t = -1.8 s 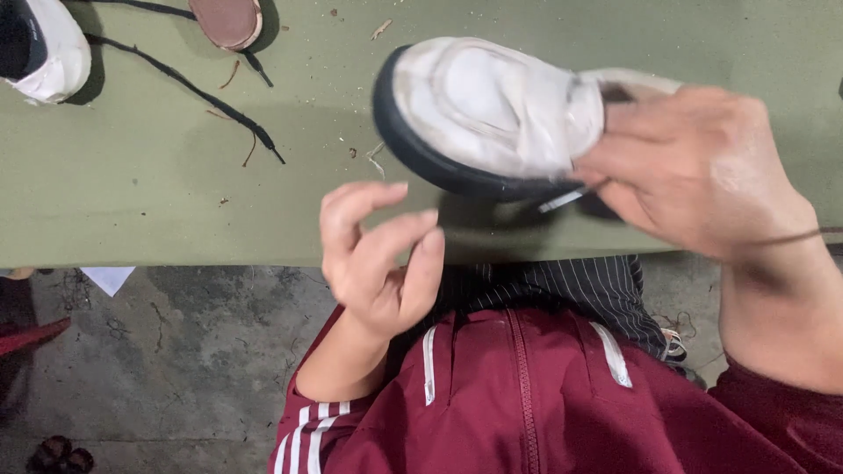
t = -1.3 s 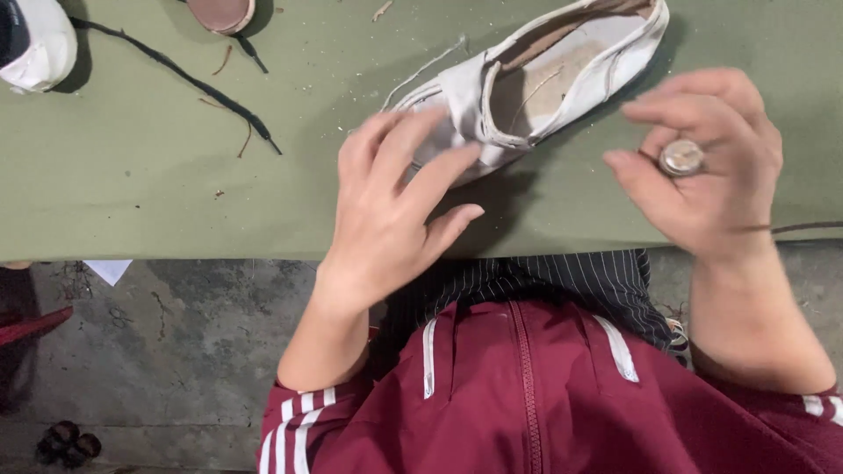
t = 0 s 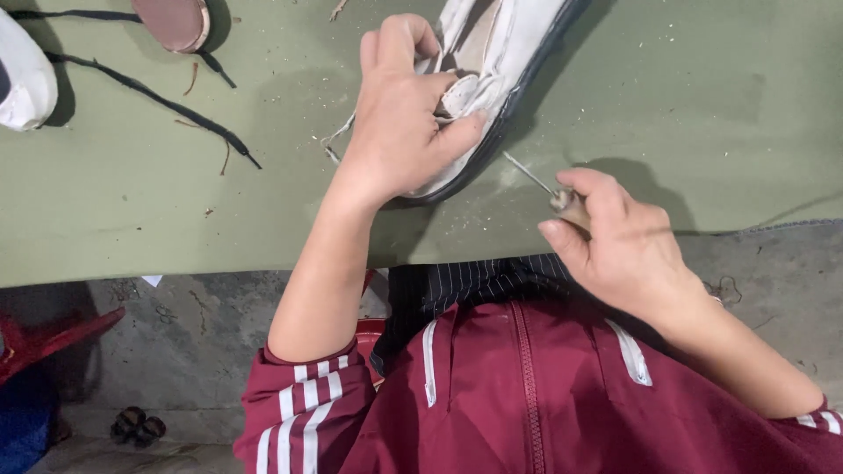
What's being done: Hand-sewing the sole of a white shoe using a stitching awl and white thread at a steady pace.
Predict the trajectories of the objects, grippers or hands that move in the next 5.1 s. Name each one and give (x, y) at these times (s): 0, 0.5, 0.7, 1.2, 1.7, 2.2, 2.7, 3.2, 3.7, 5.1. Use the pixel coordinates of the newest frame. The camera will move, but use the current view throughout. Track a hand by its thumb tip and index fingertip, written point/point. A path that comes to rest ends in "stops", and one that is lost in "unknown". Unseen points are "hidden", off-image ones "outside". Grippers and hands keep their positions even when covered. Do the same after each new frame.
wooden-handled stitching awl: (564, 201) (551, 202) (550, 201) (552, 200) (557, 194) (553, 192) (546, 190) (533, 168) (543, 181) (553, 173)
left hand: (481, 112)/(439, 119) (477, 114)/(444, 116) (475, 115)/(449, 114) (480, 151)/(442, 131) (473, 160)/(463, 112) (472, 165)/(465, 114) (469, 165)/(464, 117) (467, 165)/(461, 120) (469, 166)/(462, 120) (450, 145)/(444, 134)
right hand: (553, 228)/(571, 174) (556, 230)/(557, 179) (554, 229)/(555, 177) (556, 226)/(556, 174) (564, 215)/(561, 168) (558, 213)/(552, 166) (554, 211)/(537, 175) (556, 187)/(546, 160) (553, 198)/(543, 155) (557, 188)/(549, 153)

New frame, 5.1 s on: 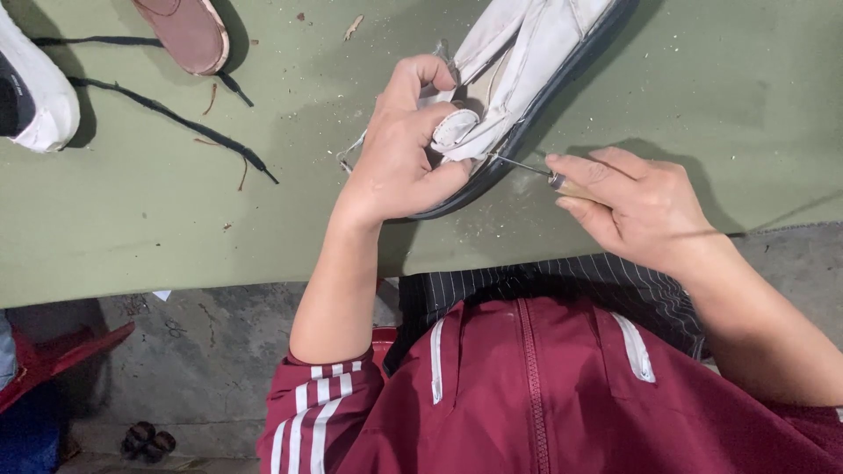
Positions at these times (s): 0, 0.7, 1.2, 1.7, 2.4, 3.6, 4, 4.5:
white shoe with black sole: (507, 90) (506, 90) (497, 86) (491, 85) (475, 82) (479, 79) (475, 89) (500, 120)
wooden-handled stitching awl: (558, 182) (543, 198) (532, 200) (526, 197) (518, 197) (533, 188) (538, 187) (541, 214)
white thread: (353, 147) (354, 147) (346, 151) (343, 154) hidden hidden (393, 88) (366, 111)
left hand: (460, 158)/(454, 148) (462, 159)/(446, 165) (459, 153)/(453, 157) (453, 145)/(448, 152) (428, 144)/(419, 138) (452, 155)/(431, 131) (487, 164)/(455, 162) (440, 225)/(460, 231)
right hand: (564, 196)/(554, 163) (543, 215)/(529, 185) (534, 214)/(524, 192) (526, 214)/(526, 180) (523, 223)/(521, 172) (547, 204)/(541, 167) (544, 196)/(547, 171) (544, 224)/(549, 200)

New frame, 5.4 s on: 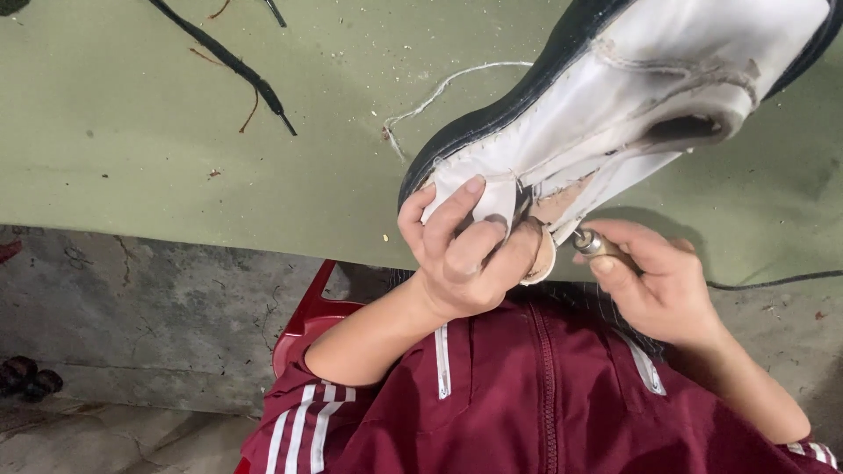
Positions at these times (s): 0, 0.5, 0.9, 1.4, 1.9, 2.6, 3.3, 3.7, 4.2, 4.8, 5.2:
white shoe with black sole: (599, 125) (583, 120) (569, 116) (563, 112) (560, 113) (578, 113) (601, 132) (582, 122) (577, 105) (574, 102) (601, 107)
wooden-handled stitching awl: (590, 242) (581, 240) (582, 226) (580, 223) (577, 227) (581, 221) (578, 237) (563, 242) (562, 234) (564, 228) (576, 225)
white thread: (445, 83) (442, 87) (441, 90) (438, 96) (434, 99) (437, 95) (448, 84) (443, 84) (437, 81) (444, 79) (451, 76)
left hand: (520, 220)/(524, 238) (528, 208)/(528, 225) (530, 202)/(528, 221) (537, 187)/(530, 215) (536, 181)/(525, 225) (533, 220)/(521, 240) (520, 225)/(525, 230) (522, 219)/(526, 216) (514, 209)/(527, 210) (517, 199)/(522, 206) (518, 214)/(528, 211)
right hand: (597, 259)/(587, 229) (583, 257)/(579, 231) (576, 246)/(592, 215) (574, 239)/(583, 211) (576, 237)/(577, 212) (573, 236)/(588, 208) (575, 254)/(591, 233) (574, 255)/(572, 235) (574, 240)/(553, 237) (558, 242)/(567, 213) (589, 244)/(600, 222)

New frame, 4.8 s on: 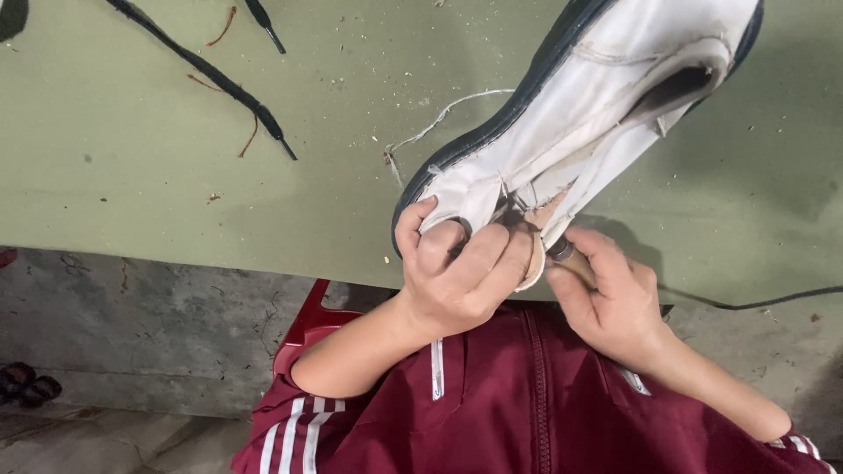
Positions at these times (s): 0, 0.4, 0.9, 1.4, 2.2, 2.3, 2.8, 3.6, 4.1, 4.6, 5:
white shoe with black sole: (573, 138) (600, 143) (579, 165) (550, 178) (544, 178) (553, 178) (564, 170) (567, 167) (565, 169) (579, 157) (584, 154)
wooden-handled stitching awl: (562, 252) (574, 252) (575, 268) (576, 289) (572, 282) (577, 280) (603, 296) (610, 307) (578, 275) (604, 267) (574, 243)
white thread: (443, 113) (450, 109) (457, 126) (438, 136) (436, 139) (442, 132) (448, 124) (444, 126) (449, 128) (482, 129) (487, 121)
left hand: (517, 233)/(521, 238) (517, 246)/(527, 244) (521, 252)/(531, 250) (517, 257)/(525, 249) (518, 252)/(520, 255) (518, 258)/(522, 255) (522, 258)/(523, 254) (517, 266)/(519, 259) (550, 325)/(530, 247) (555, 217)/(556, 210) (535, 252)/(539, 251)
right hand: (557, 266)/(566, 237) (588, 271)/(598, 249) (546, 224)/(581, 239) (558, 201)/(556, 200) (602, 175)/(611, 219) (585, 194)/(589, 226) (542, 194)/(561, 221) (526, 220)/(571, 239) (606, 205)/(637, 261) (595, 227)/(627, 232) (563, 256)/(590, 230)

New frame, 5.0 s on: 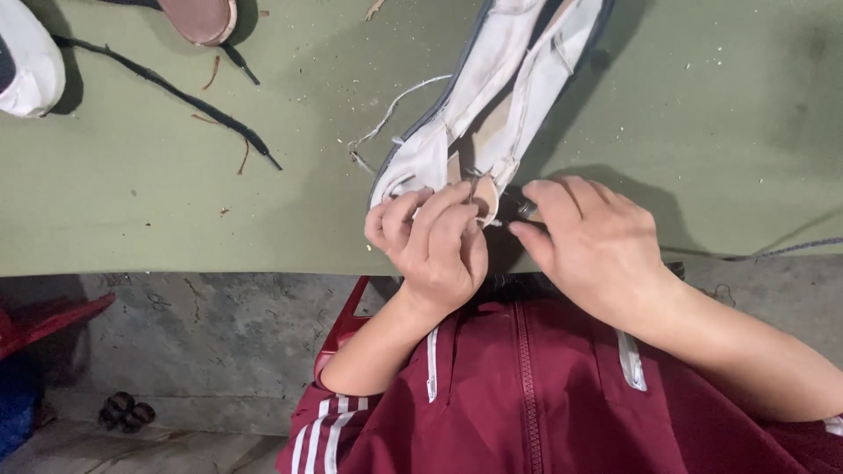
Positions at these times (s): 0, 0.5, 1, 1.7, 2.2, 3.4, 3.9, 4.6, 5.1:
white shoe with black sole: (490, 116) (494, 102) (512, 113) (499, 121) (499, 127) (515, 120) (391, 170) (427, 140) (529, 33)
wooden-handled stitching awl: (524, 207) (529, 209) (534, 223) (646, 245) (563, 214) (570, 228) (683, 126) (625, 145) (687, 24)
white thread: (395, 101) (393, 91) (394, 101) (399, 97) (515, 203) (523, 204) (534, 93) (453, 53) outside
left hand: (461, 210)/(472, 212) (459, 209)/(467, 214) (504, 217)/(471, 196) (475, 197)/(459, 171) (471, 221)/(438, 199) (457, 175)/(470, 163) (449, 176)/(422, 189) (317, 133)/(258, 75) (421, 200)/(394, 134)
right hand: (516, 221)/(536, 192) (529, 226)/(523, 182) (548, 247)/(523, 189) (620, 251)/(613, 240) (533, 215)/(530, 214) (549, 225)/(526, 227) (641, 104)/(619, 100) (562, 157)/(594, 93) outside

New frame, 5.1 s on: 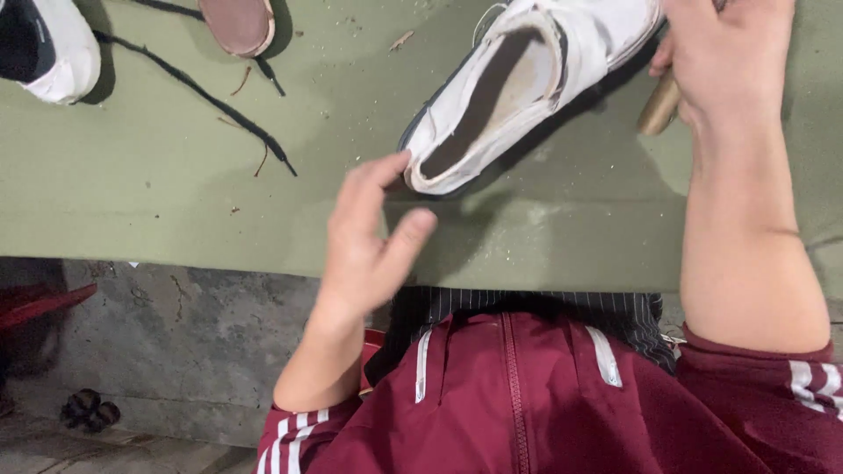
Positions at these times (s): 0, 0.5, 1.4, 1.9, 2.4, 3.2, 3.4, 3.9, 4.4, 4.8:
white shoe with black sole: (533, 79) (567, 48) (591, 67) (574, 78) (585, 70) (586, 79) (584, 80) (576, 68) (549, 84) (549, 84)
wooden-handled stitching awl: (669, 86) (623, 88) (708, 74) (688, 91) (697, 74) (716, 75) (713, 77) (684, 63) (668, 69) outside
white thread: (485, 18) (490, 3) (511, 83) (489, 113) (499, 97) (510, 76) (503, 68) (490, 52) (482, 60) (484, 58)
left hand: (430, 216)/(410, 156) (487, 107)/(471, 52) (510, 97)/(510, 28) (517, 127)/(506, 23) (538, 134)/(498, 21) (502, 85)/(488, 75) (471, 68)/(477, 86) (467, 64)/(469, 76) (467, 59)/(458, 75) (464, 53)/(457, 73)
right hand: outside (561, 82)/(604, 9) (642, 85)/(670, 52) (615, 157)/(653, 55) (613, 34)/(644, 5) (628, 52)/(646, 33) (618, 54)/(644, 30) (596, 35)/(629, 10) (612, 63)/(624, 3) outside

